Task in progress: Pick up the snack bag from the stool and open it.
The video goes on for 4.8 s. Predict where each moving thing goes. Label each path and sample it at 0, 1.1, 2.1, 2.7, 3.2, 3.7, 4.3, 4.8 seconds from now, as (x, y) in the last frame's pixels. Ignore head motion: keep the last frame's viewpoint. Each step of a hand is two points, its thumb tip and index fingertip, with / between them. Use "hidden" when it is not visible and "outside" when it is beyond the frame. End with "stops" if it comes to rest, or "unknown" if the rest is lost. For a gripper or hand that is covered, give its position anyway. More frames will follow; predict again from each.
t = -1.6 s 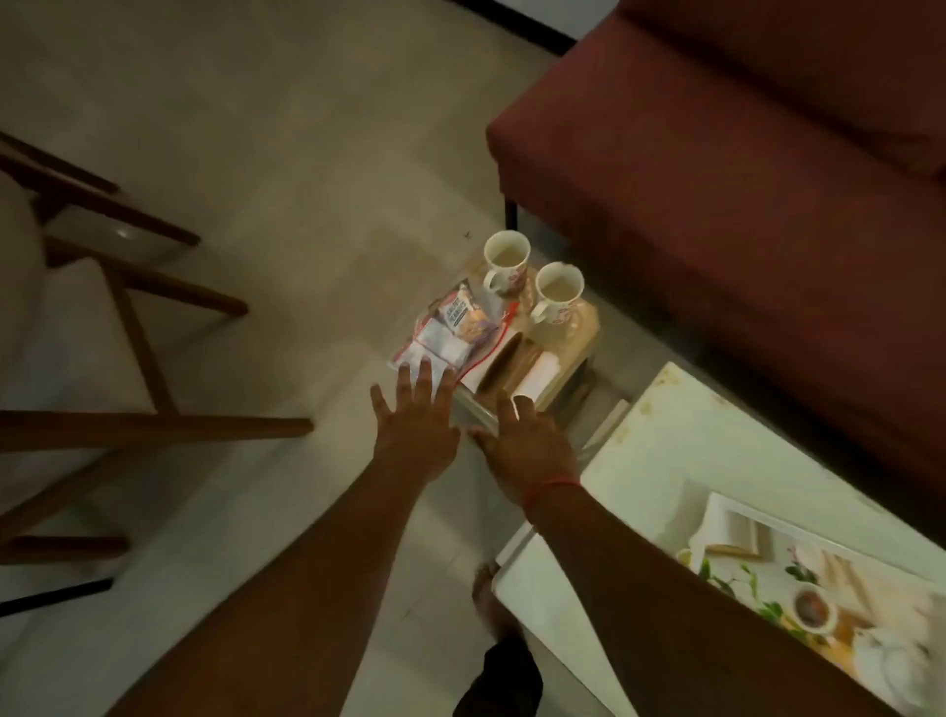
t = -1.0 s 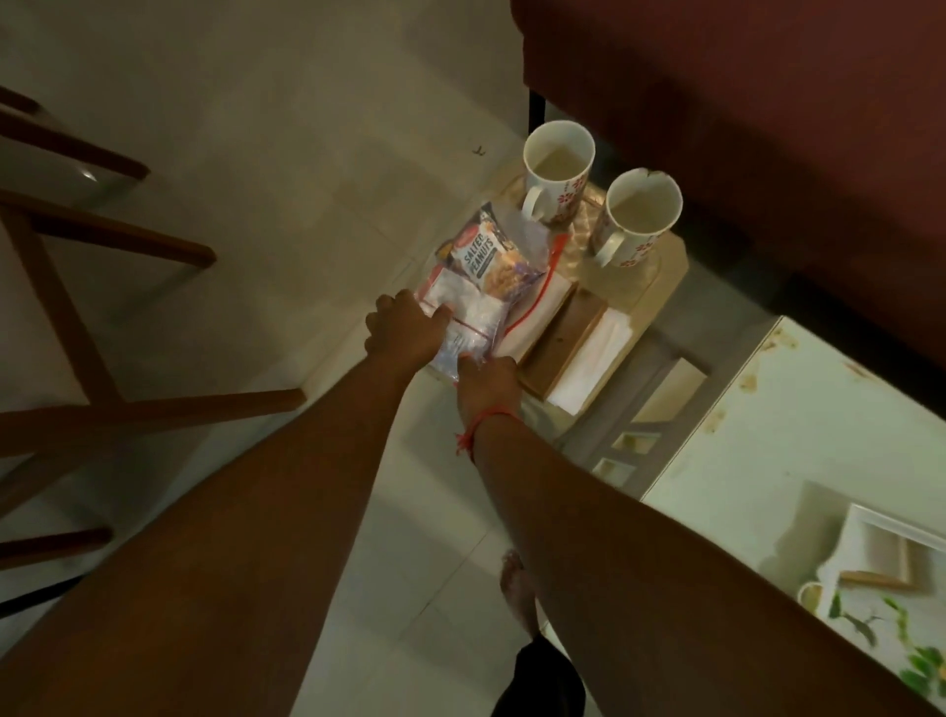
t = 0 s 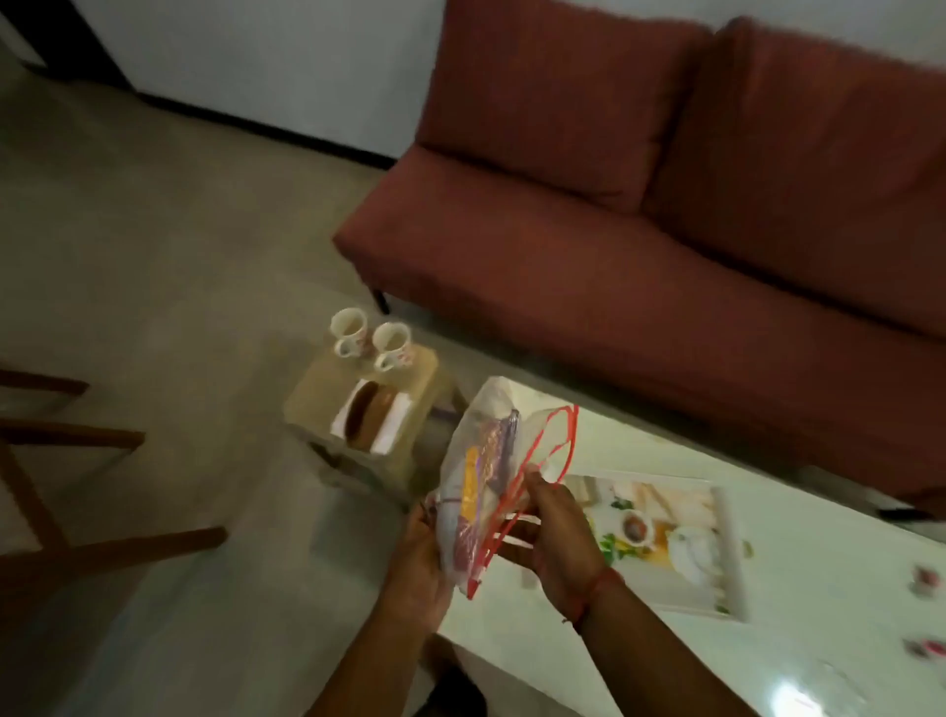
clear zip bag with red seal: (491, 480) outside outside outside outside outside outside outside
dark salted peanuts packet: (500, 458) outside outside outside (893, 688) (941, 635) outside outside
red and yellow snack packet: (470, 495) hidden outside hidden hidden (915, 647) outside outside
left hand: (449, 525)/(463, 503) (912, 662)/(867, 558) (887, 603)/outside outside (924, 400)/(910, 405) (926, 343)/(884, 366) outside outside
right hand: (524, 468)/(505, 486) outside outside outside outside outside outside outside

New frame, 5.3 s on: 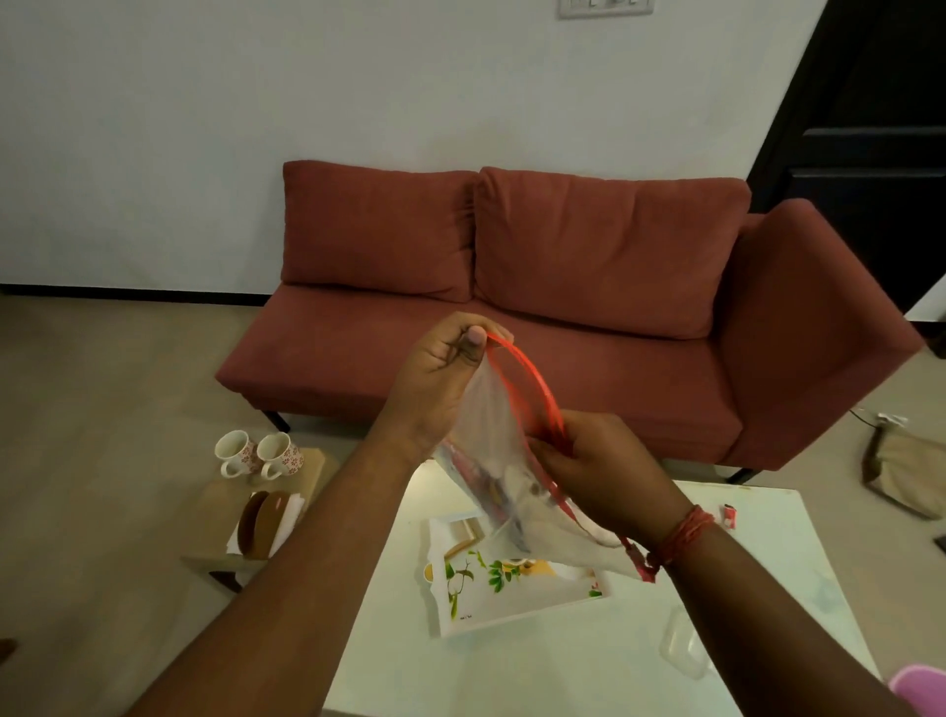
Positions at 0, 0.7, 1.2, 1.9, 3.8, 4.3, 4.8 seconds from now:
clear zip bag with red seal: (510, 466) (548, 520) (529, 463) (539, 470) (588, 482) (577, 498) (560, 489)
dark salted peanuts packet: (488, 491) hidden hidden (525, 509) hidden hidden (549, 488)
left hand: (482, 322)/(504, 334) (517, 402)/(516, 388) (527, 375)/(526, 396) (517, 384)/(525, 403) (527, 459)/(586, 420) (515, 478)/(566, 432) (495, 498)/(535, 436)
right hand: (523, 439)/(532, 463) (524, 419)/(521, 423) (535, 402)/(508, 405) (532, 398)/(542, 409) unknown

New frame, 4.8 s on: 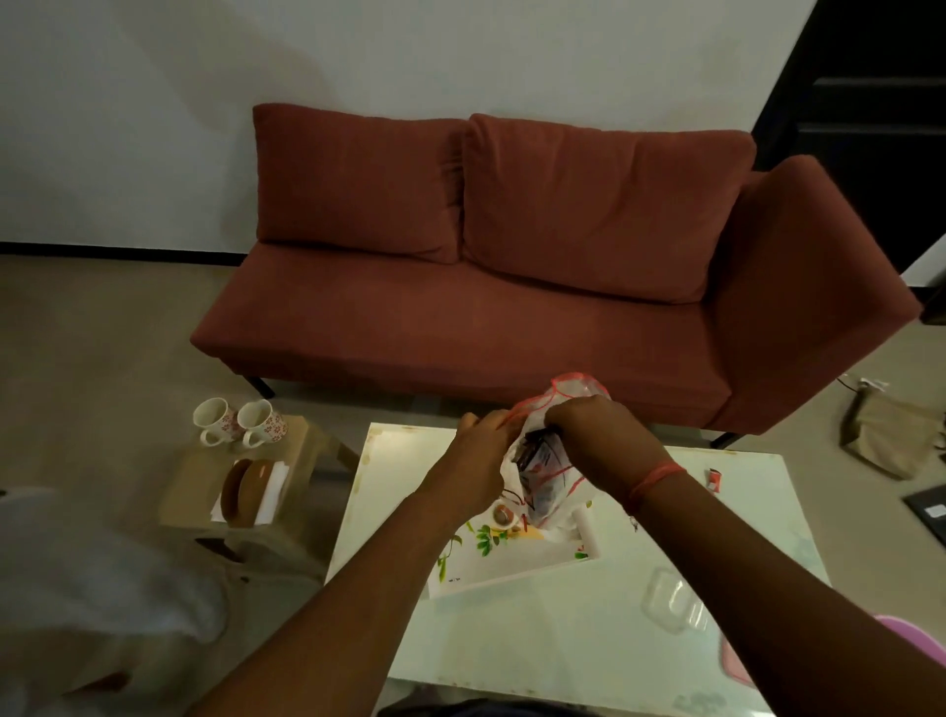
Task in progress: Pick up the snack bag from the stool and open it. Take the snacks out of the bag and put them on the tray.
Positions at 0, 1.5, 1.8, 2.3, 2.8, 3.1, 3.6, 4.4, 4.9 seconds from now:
clear zip bag with red seal: (553, 461) (456, 519) (442, 535) (453, 535) (482, 489) (486, 449) (516, 450) (783, 429) (773, 468)
dark salted peanuts packet: (541, 461) (567, 456) (550, 496) (538, 507) stops
red and yellow snack packet: hidden (604, 489) (574, 536) (545, 548) stops
left hand: (485, 470)/(527, 407) (449, 472)/(447, 465) (427, 507)/(428, 486) (431, 506)/(442, 475) (481, 414)/(502, 388) (386, 363)/(440, 370) (445, 391)/(449, 401) (620, 390)/(666, 392) (657, 375)/(717, 403)
right hand: (555, 429)/(534, 426) (609, 440)/(598, 438) (573, 497)/(570, 496) (565, 523)/(567, 517) (523, 479)/(514, 454) (543, 414)/(537, 420) (625, 402)/(600, 406) (884, 413)/(888, 410) outside/(933, 338)

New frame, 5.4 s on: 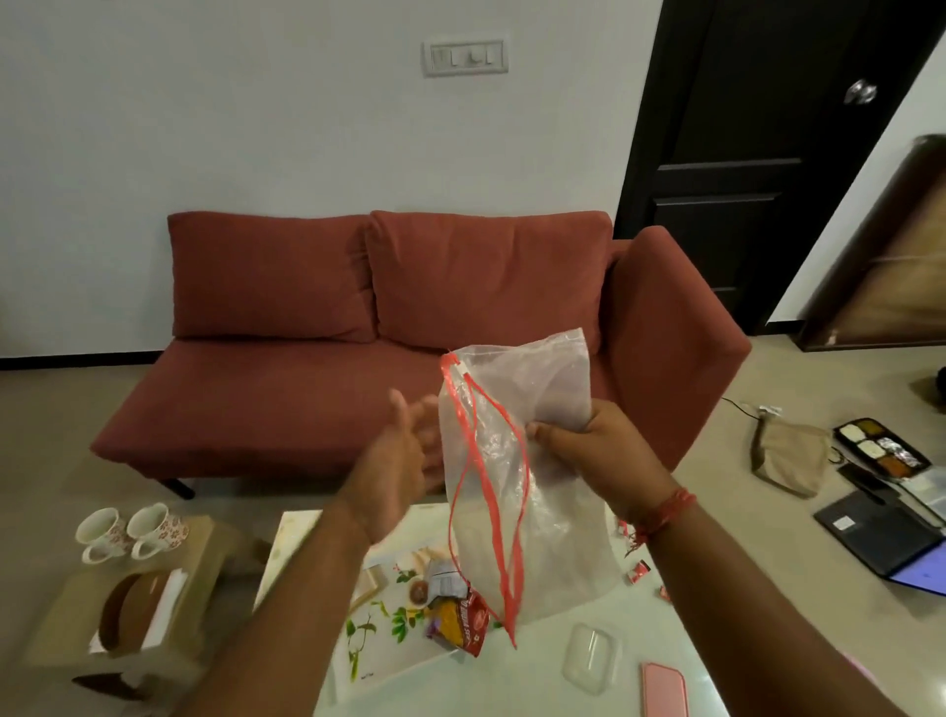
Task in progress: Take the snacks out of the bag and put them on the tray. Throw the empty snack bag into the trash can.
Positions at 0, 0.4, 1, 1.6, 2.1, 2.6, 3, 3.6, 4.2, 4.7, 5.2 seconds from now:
clear zip bag with red seal: (525, 480) (492, 498) (478, 457) (467, 443) (452, 481) (450, 491) (467, 498) (570, 560) (825, 656) (825, 676) (829, 697)
left hand: (406, 386)/(456, 393) (468, 457)/(446, 440) (424, 439)/(417, 402) (404, 419)/(391, 385) (386, 446)/(382, 446) (367, 463)/(379, 461) (435, 499)/(417, 441) (524, 557)/(524, 500) (631, 585)/(628, 571) (660, 617)/(662, 604) (651, 629)/(654, 614)
right hand: (530, 429)/(524, 428) (499, 449)/(495, 455) (510, 429)/(497, 389) (490, 455)/(476, 421) (485, 462)/(456, 457) (453, 501)/(460, 450) (484, 496)/(487, 441) (627, 595)/(612, 554) (865, 686)/(878, 661) (854, 693)/(866, 681) (873, 710)/(892, 707)

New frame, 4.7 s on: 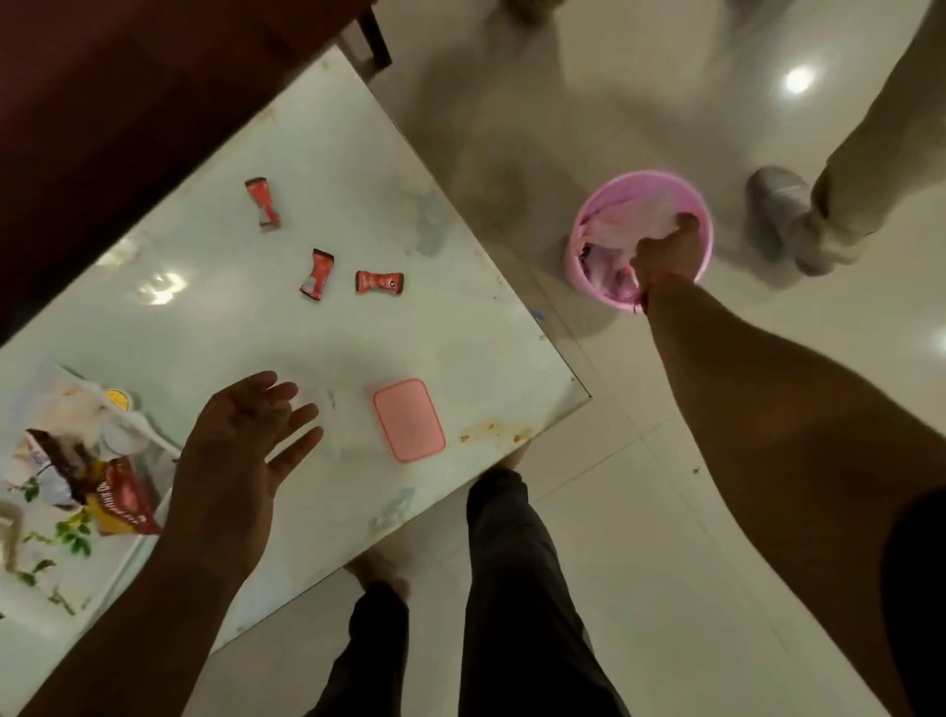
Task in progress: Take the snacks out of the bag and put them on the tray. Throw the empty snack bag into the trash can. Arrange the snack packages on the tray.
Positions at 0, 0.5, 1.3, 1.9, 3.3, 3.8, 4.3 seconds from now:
clear zip bag with red seal: (627, 229) (632, 253) (632, 253) (632, 253) hidden hidden hidden
red and yellow snack packet: (118, 497) (118, 497) (118, 497) (118, 497) (135, 486) (127, 473) (143, 428)
left hand: (277, 404)/(274, 378) (265, 440)/(259, 413) outside (9, 635)/outside (76, 524)/(89, 516) (94, 517)/(99, 524) (116, 505)/(105, 477)
right hand: (650, 252)/(670, 218) (669, 267)/(697, 241) (31, 609)/(75, 510) (40, 540)/outside (68, 388)/(103, 379) (108, 489)/(100, 467) (119, 435)/(109, 420)

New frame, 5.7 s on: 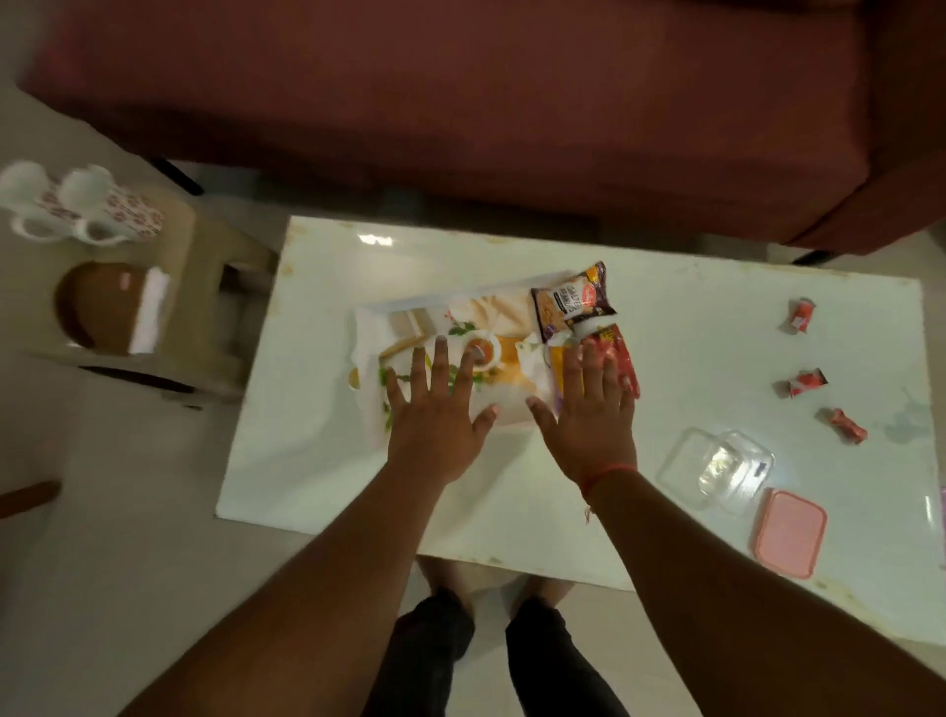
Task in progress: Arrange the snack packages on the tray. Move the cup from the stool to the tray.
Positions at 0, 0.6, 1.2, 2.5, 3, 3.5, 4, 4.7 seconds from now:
white mug with red pattern: (33, 198) (33, 198) (33, 198) (127, 163) (385, 260) (494, 310) (502, 308) (487, 305)
white mug with red pattern: (106, 205) (106, 205) (106, 205) (243, 240) (463, 351) (496, 374) stops
left hand: (495, 406)/(466, 347) (204, 362)/(173, 317) (32, 279)/outside (137, 198)/(134, 133) (381, 292)/(406, 237) (479, 343)/(511, 291) (485, 340)/(519, 286) (455, 333)/(464, 263)
right hand: (533, 397)/(571, 349) (235, 345)/(275, 288) (82, 274)/(105, 224) (243, 265)/(242, 208) (454, 378)/(470, 323) (480, 395)/(509, 358) (483, 401)/(504, 345) (481, 394)/(531, 337)

